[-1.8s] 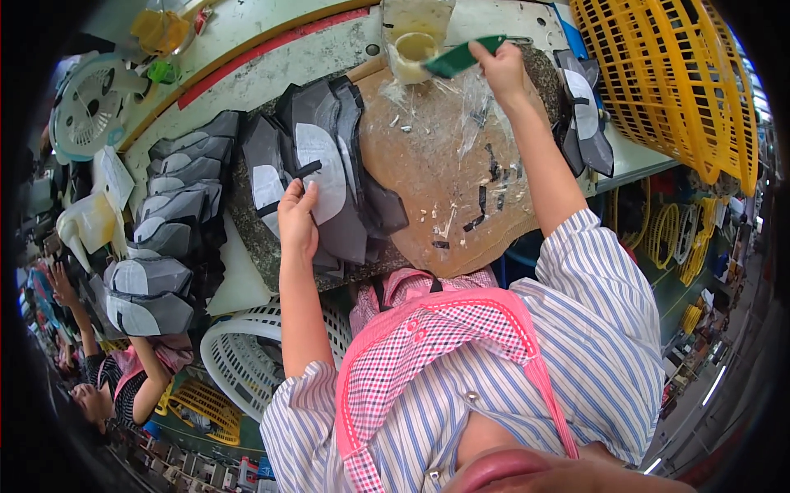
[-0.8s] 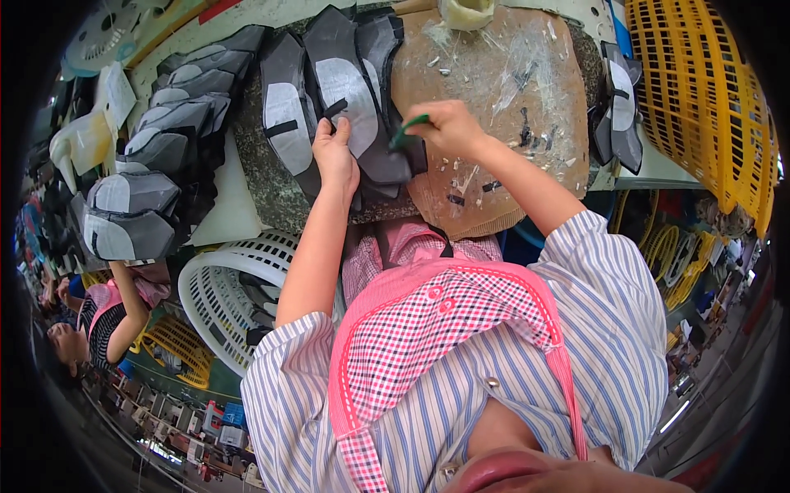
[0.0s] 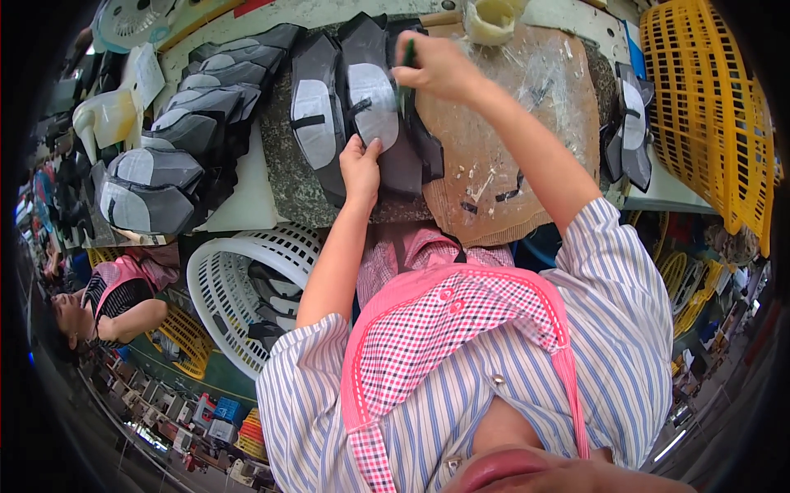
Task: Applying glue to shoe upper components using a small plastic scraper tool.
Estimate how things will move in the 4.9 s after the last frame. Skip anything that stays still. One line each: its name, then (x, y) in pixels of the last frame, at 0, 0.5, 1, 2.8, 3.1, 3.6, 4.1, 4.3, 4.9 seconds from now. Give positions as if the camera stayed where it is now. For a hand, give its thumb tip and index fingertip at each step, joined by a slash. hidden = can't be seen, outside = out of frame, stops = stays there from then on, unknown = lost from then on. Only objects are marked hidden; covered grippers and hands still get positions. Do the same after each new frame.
green plastic scraper: (407, 62) (441, 138) (481, 66) (504, 28) (503, 15) (529, 65) (462, 80) (441, 50) (426, 92)
grey shoe upper piece: (374, 105) (356, 115) (90, 229) (156, 158) stops
grey shoe upper piece: hidden (385, 105) (385, 105) (396, 101) (404, 96) (393, 106) (381, 96) (386, 94) (382, 101)
left hand: (381, 139)/(381, 135) (347, 121)/(354, 110) (78, 259)/(75, 237) (390, 130)/(365, 112) (401, 134)/(379, 111) (385, 130)/(381, 116) (377, 117)/(370, 104) stops
right hand: (398, 71)/(408, 61) (432, 132)/(415, 112) (497, 46)/(487, 41) (514, 27)/(511, 19) (506, 14)/(501, 5) (552, 57)/(538, 52) (479, 72)/(469, 67) (449, 48)/(442, 40) (431, 109)/(424, 101)

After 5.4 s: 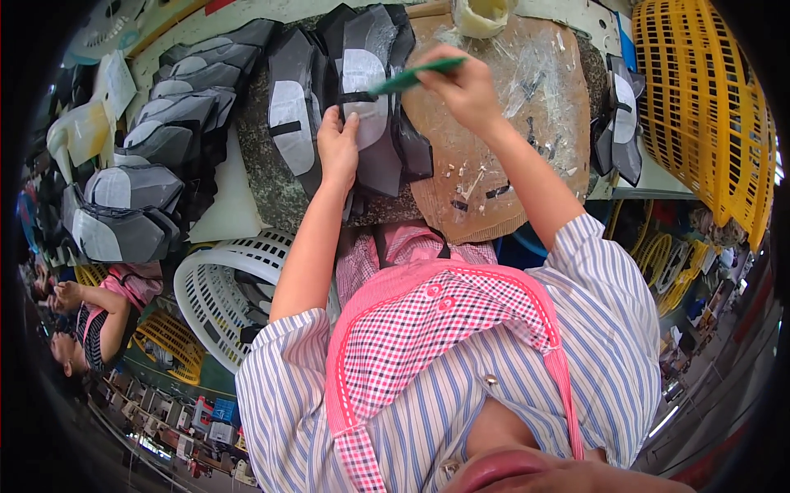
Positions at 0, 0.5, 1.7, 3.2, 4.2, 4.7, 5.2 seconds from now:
green plastic scraper: (417, 75) (411, 107) (451, 48) (536, 11) (448, 71) (408, 91) (402, 109)
grey shoe upper piece: (367, 99) (366, 98) (129, 179) (129, 179) hidden hidden hidden
grey shoe upper piece: hidden hidden (381, 100) (363, 74) (130, 188) stops
left hand: (355, 115)/(349, 103) (352, 117)/(346, 107) (157, 173)/(139, 167) (376, 44)/(377, 33) (363, 128)/(363, 122) (361, 132)/(358, 124) (365, 127)/(365, 120)
right hand: (420, 84)/(422, 81) (420, 106)/(418, 103) (460, 43)/(459, 46) (545, 8)/(546, 16) (465, 62)/(463, 68) (415, 88)/(411, 88) (416, 102)/(416, 100)

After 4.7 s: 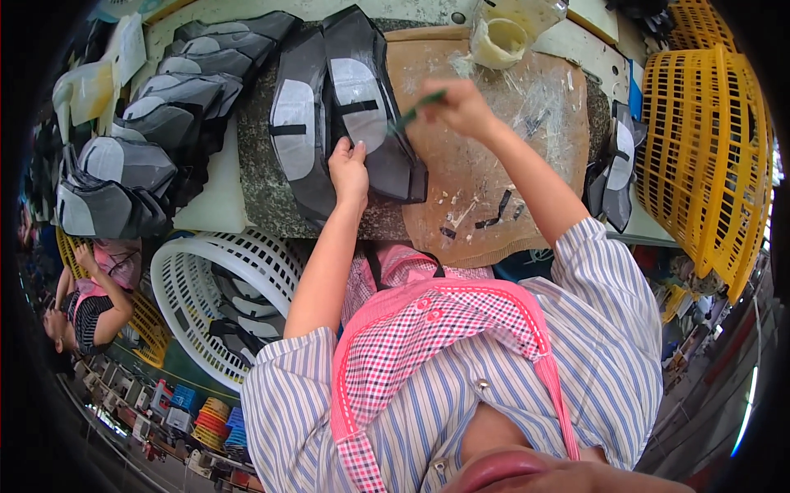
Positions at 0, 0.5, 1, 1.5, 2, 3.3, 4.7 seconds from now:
green plastic scraper: (416, 111) (407, 128) (411, 73) (437, 158) (465, 137) (530, 90) (400, 159)
grey shoe upper piece: (363, 107) (366, 103) (366, 102) (364, 101) (263, 80) (144, 140) (144, 140)
stack of grey shoe uppers: (298, 129) (298, 129) (298, 129) (298, 129) (298, 129) (335, 117) (372, 136)
left hand: (362, 143)/(359, 134) (366, 138)/(367, 131) (367, 139)/(364, 133) (364, 139)/(366, 131) (247, 83)/(252, 69) (372, 142)/(287, 124) (328, 135)/(324, 121)
right hand: (423, 109)/(419, 108) (421, 123)/(422, 121) (400, 68)/(411, 59) (430, 163)/(446, 151) (462, 134)/(479, 129) (552, 81)/(548, 86) (388, 152)/(373, 143)

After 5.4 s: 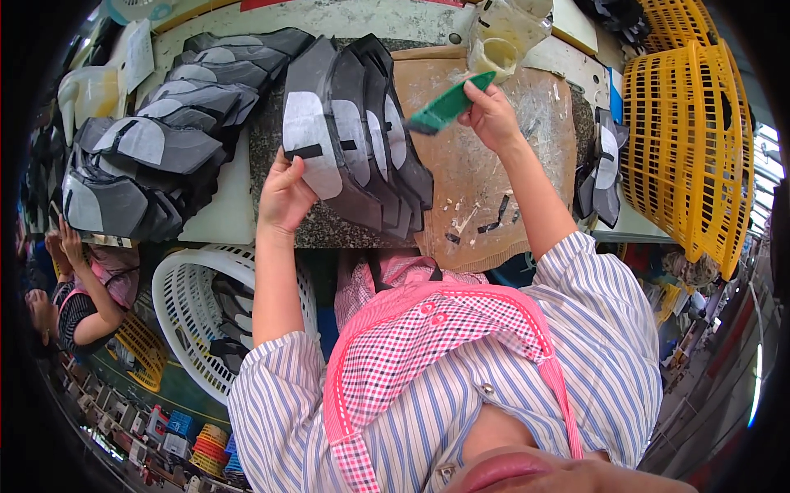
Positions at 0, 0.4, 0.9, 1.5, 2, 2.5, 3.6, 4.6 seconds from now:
green plastic scraper: (451, 104) (374, 90) (370, 109) (548, 61) (383, 102) (412, 183) (513, 59) (374, 113)
grey shoe upper piece: (316, 145) (348, 151) (352, 151) (319, 147) (349, 146) (353, 146) (259, 140) (126, 171)
grey shoe upper piece: hidden hidden hidden hidden hidden hidden (336, 159) (354, 150)
left hand: (297, 158)/(307, 132) (341, 147)/(339, 140) (333, 147)/(337, 140) (309, 168)/(309, 152) (339, 164)/(344, 154) (343, 165)/(349, 155) (249, 174)/(251, 158) (351, 160)/(341, 157)
right hand: (468, 85)/(460, 87) (379, 87)/(378, 84) (381, 106)/(373, 105) (562, 59)/(559, 64) (392, 101)/(387, 97) (421, 177)/(414, 178) (521, 58)/(524, 57) (377, 109)/(377, 107)

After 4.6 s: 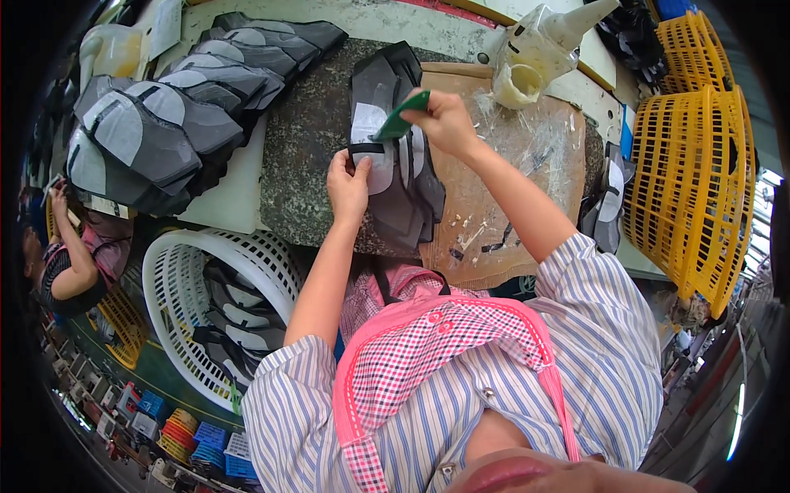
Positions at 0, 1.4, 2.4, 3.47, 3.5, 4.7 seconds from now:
green plastic scraper: (402, 116) (417, 114) (433, 209) (415, 116) (409, 117) (568, 88)
grey shoe upper piece: (374, 150) (370, 147) (372, 151) (373, 148) (373, 148) (131, 127)
left hand: (370, 160)/(360, 156) (364, 150)/(365, 141) (359, 159)/(359, 152) (365, 167)/(368, 155) (366, 165)/(369, 154) (330, 193)/(320, 173)
right hand: (406, 113)/(406, 110) (426, 108)/(424, 107) (441, 208)/(437, 202) (429, 136)/(420, 130) (420, 120)/(411, 113) (573, 93)/(580, 84)

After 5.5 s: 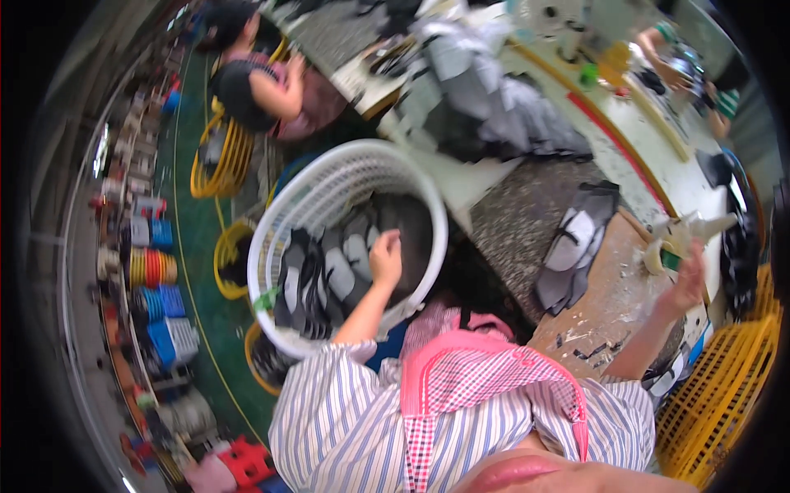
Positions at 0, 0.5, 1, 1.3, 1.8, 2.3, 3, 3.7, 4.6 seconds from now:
bunch of grey shoe uppers: (294, 281) (294, 281) (294, 281) (293, 285) (299, 231) (394, 228) (411, 237) (413, 236) (596, 260)
bunch of grey shoe uppers: hidden hidden hidden hidden (278, 289) (308, 295) (319, 291) (323, 292) (262, 241)
left hand: (398, 241)/(397, 234) (343, 286)/(332, 284) (368, 281)/(335, 285) (323, 301)/(300, 283) (330, 278)/(296, 261) (301, 287)/(277, 277) (312, 286)/(306, 286) (341, 313)/(333, 317) (287, 264)/(266, 265)

